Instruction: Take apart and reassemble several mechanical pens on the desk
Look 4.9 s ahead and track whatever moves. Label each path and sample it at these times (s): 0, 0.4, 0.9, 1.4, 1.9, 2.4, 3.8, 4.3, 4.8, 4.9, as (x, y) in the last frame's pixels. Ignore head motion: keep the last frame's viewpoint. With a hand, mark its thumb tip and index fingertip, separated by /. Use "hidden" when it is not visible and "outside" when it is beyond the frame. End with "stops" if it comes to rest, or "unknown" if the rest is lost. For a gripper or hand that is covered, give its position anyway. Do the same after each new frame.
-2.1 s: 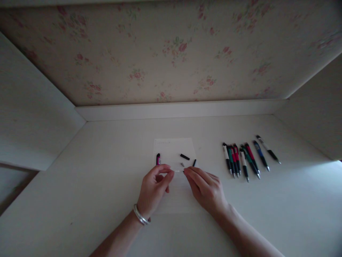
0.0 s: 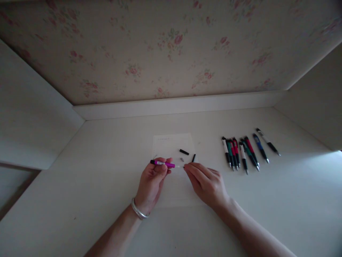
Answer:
purple pen barrel: (163, 164) (164, 164) (165, 166) (169, 169) (168, 172) (173, 175) (143, 168) (144, 169) (150, 175) (153, 176)
thin ink refill: (182, 167) (182, 167) (182, 168) (184, 168) (186, 161) (182, 161) (137, 151) (139, 152) (148, 154) (152, 156)
small metal spring: (155, 156) (155, 156) (155, 156) (155, 156) (155, 156) (155, 156) (155, 156) (152, 157) (161, 155) (162, 155)
left hand: (167, 166)/(164, 161) (168, 166)/(165, 161) (170, 168)/(168, 162) (174, 172)/(172, 167) (174, 171)/(173, 168) (177, 179)/(180, 168) (142, 153)/(144, 159) (145, 154)/(146, 158) (150, 157)/(153, 162) (154, 158)/(157, 160)
right hand: (188, 171)/(184, 168) (188, 171)/(184, 169) (187, 172)/(183, 168) (186, 171)/(185, 167) (184, 180)/(178, 160) (182, 189)/(168, 184) (179, 172)/(171, 172) (159, 160)/(157, 162) (166, 156)/(161, 155) (170, 158)/(164, 153)

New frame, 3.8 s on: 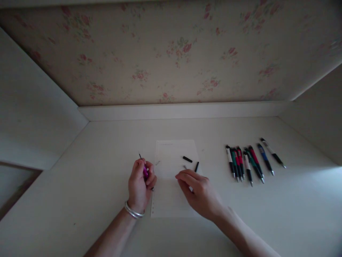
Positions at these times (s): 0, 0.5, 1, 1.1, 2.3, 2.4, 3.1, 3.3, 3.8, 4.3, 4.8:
purple pen barrel: (146, 175) (147, 176) (153, 183) (156, 184) hidden hidden hidden hidden (172, 209) (170, 205) (172, 201)
thin ink refill: (141, 157) (143, 158) (152, 160) (156, 162) (181, 180) (181, 180) (181, 180) (181, 180) (178, 177) (176, 175) (178, 179)
small metal spring: (158, 163) (156, 164) (165, 161) (166, 162) (186, 175) (186, 175) (184, 177) (183, 177) hidden hidden hidden
left hand: (146, 160)/(147, 166) (148, 160)/(149, 164) (154, 164)/(156, 169) (157, 165)/(160, 166) (182, 180)/(185, 188) (182, 181)/(186, 189) (181, 181)/(186, 189) (181, 181)/(185, 189) (180, 180)/(185, 191) (174, 176)/(180, 183) (178, 178)/(179, 190)
right hand: (182, 181)/(174, 180) (162, 166)/(159, 168) (169, 163)/(164, 161) (173, 165)/(167, 160) (189, 170)/(187, 167) (188, 171)/(188, 169) (187, 172)/(186, 173) (186, 173)/(185, 173) (183, 177)/(184, 171) (189, 174)/(189, 172) (187, 170)/(185, 168)

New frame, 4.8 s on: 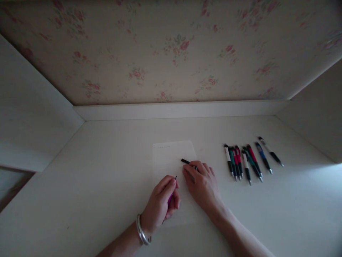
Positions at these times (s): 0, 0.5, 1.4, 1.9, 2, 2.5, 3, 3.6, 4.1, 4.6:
silver cone pen tip: (184, 168) (186, 168) (182, 177) stops
left hand: (176, 178)/(177, 190) (176, 178)/(178, 189) (179, 182)/(178, 196) (180, 183)/(179, 196) (181, 183)/(180, 196) (177, 179)/(177, 194) stops
right hand: (186, 170)/(183, 168) (187, 170)/(185, 168) (186, 176)/(187, 169) (186, 177)/(187, 169) (189, 174)/(190, 169) (183, 180)/(175, 178) (197, 166)/(198, 160) (195, 166)/(193, 160) (197, 167)/(192, 160) (197, 169)/(192, 164)

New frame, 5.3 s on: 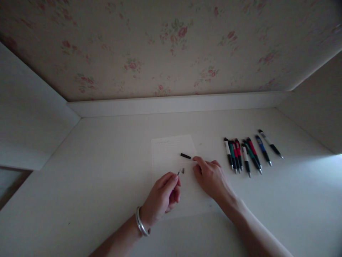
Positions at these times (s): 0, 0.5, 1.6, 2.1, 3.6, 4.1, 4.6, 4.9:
purple pen barrel: hidden hidden hidden hidden (172, 196) (175, 195) (172, 188) (172, 186)
slim black pen front tube: hidden (196, 156) (187, 164) (184, 169) (180, 176) (181, 180) (185, 179) (187, 176)
left hand: (178, 174)/(180, 187) (177, 174)/(177, 191) (180, 176)/(181, 189) (180, 177)/(181, 190) (176, 175)/(182, 196) (175, 175)/(184, 202) (181, 185)/(185, 170) (180, 184)/(182, 173)
right hand: (198, 164)/(192, 160) (197, 160)/(198, 146) (190, 164)/(186, 164) (186, 170)/(183, 168) (181, 178)/(179, 180) (180, 184)/(177, 187) (182, 178)/(181, 181) (182, 178)/(182, 179)

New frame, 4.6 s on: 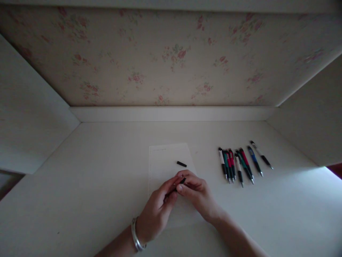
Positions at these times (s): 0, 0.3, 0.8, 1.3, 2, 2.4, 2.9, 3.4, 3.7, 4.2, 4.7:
left hand: (177, 192)/(180, 177) (176, 192)/(178, 181) (177, 193)/(179, 194) (177, 197)/(181, 193) (173, 191)/(179, 194) (174, 190)/(178, 195) (176, 189)/(178, 189) (170, 184)/(172, 200) (178, 189)/(177, 191) (176, 189)/(179, 199) (170, 186)/(177, 195)
right hand: (177, 186)/(177, 189) (178, 186)/(177, 186) (176, 185)/(180, 193) (177, 190)/(178, 193) (176, 190)/(173, 192) (177, 186)/(172, 184) (176, 188)/(171, 181) (176, 183)/(170, 188) (176, 183)/(171, 186) (176, 188)/(173, 185) (175, 190)/(172, 183)

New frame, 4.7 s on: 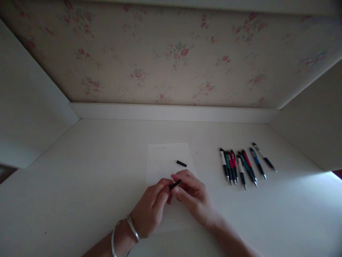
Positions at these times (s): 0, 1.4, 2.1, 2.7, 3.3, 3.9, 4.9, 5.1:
slim black pen front tube: (175, 184) (172, 173) (170, 171) (173, 174) (175, 176) (175, 180) hidden hidden
black rubber grip sleeve: (182, 163) (182, 163) (182, 165) (186, 163) (185, 164) (180, 173) (169, 172) (169, 174)
left hand: (169, 185)/(175, 195) (170, 180)/(172, 181) (170, 179)/(171, 179) (172, 181)/(173, 183) (173, 183)/(174, 186) (175, 185)/(175, 187) (165, 179)/(169, 183) (167, 179)/(170, 187)
right hand: (174, 189)/(171, 182) (179, 182)/(181, 166) (188, 166)/(183, 165) (191, 165)/(188, 163) (190, 165)/(190, 162) (186, 169)/(186, 160) (177, 177)/(174, 174) (179, 176)/(174, 176)

